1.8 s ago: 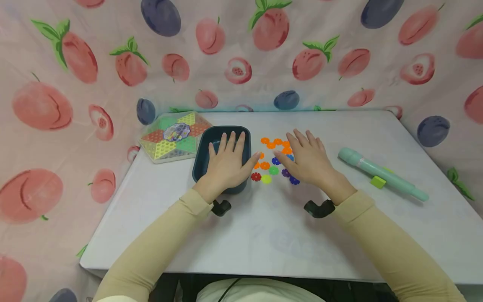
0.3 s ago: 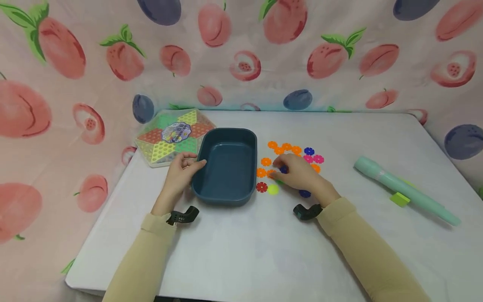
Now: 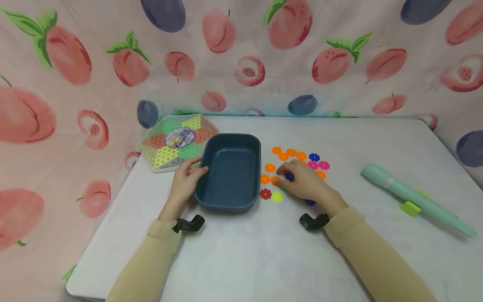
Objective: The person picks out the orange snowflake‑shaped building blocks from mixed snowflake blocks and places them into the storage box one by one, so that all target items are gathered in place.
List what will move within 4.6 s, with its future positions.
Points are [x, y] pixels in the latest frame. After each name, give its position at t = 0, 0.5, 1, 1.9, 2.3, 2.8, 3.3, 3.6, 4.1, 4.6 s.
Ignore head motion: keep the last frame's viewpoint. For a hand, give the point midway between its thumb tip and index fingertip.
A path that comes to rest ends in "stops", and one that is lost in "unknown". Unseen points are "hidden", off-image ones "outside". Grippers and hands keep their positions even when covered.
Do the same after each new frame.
orange snowflake block: [275, 180] [276, 181] [278, 181] [254, 144] [235, 143] [223, 151] [220, 157] stops
right hand: [277, 179] [277, 182] [276, 182] [254, 143] [236, 142] [224, 147] [222, 154] stops

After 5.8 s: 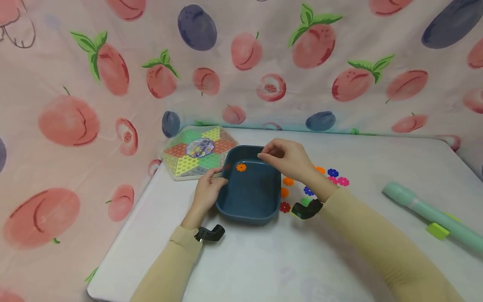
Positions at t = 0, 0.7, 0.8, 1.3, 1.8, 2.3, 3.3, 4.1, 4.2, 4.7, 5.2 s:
orange snowflake block: [285, 192] [285, 192] [285, 192] [285, 192] [285, 192] [285, 192] [286, 195] [288, 190] [289, 187] [279, 175] [261, 163]
right hand: [263, 156] [286, 190] [285, 189] [285, 193] [286, 194] [288, 197] [289, 196] [290, 190] [291, 186] [281, 174] [262, 163]

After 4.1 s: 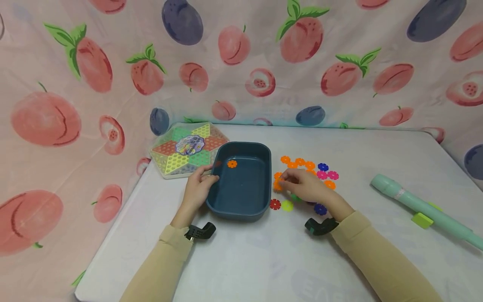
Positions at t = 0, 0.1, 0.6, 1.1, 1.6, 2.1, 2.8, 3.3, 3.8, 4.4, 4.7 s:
orange snowflake block: [278, 186] [279, 182] [270, 171] [251, 159] [231, 161] [230, 171] stops
right hand: [280, 185] [282, 182] [271, 170] [252, 160] [232, 162] [232, 169] stops

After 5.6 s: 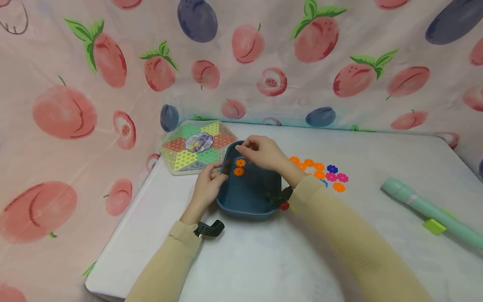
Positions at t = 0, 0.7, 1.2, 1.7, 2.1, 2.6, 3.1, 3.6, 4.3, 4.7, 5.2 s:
orange snowflake block: [289, 176] [289, 176] [289, 176] [289, 176] [289, 176] [288, 179] [290, 179] [290, 179] [293, 177] [286, 159] [243, 158]
right hand: [241, 151] [292, 154] [292, 171] [289, 176] [288, 179] [289, 179] [290, 179] [293, 176] [295, 172] [288, 156] [245, 156]

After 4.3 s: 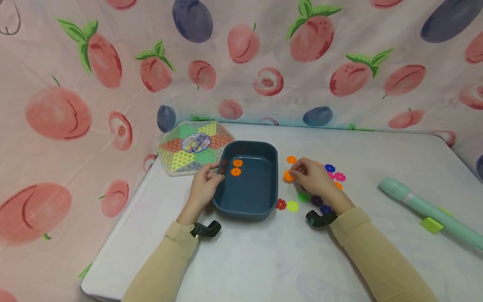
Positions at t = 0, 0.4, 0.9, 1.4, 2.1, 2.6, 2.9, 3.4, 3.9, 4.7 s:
orange snowflake block: [289, 176] [281, 158] [239, 158] [233, 178] stops
right hand: [292, 172] [284, 155] [241, 156] [236, 176] [236, 175] [264, 152] [302, 163] [324, 170] [336, 180] [340, 185]

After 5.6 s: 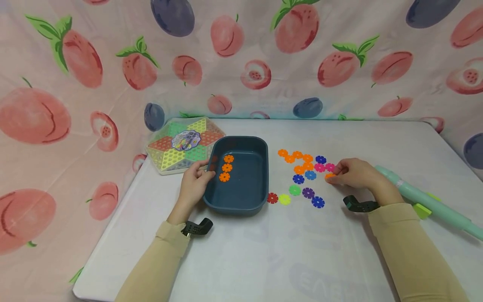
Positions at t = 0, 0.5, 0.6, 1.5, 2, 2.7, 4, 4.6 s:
orange snowflake block: [330, 178] [330, 178] [330, 178] [302, 169] [278, 170] [231, 160] [220, 186] [220, 187]
right hand: [332, 179] [331, 178] [331, 178] [303, 171] [279, 172] [232, 159] [224, 183] [226, 182]

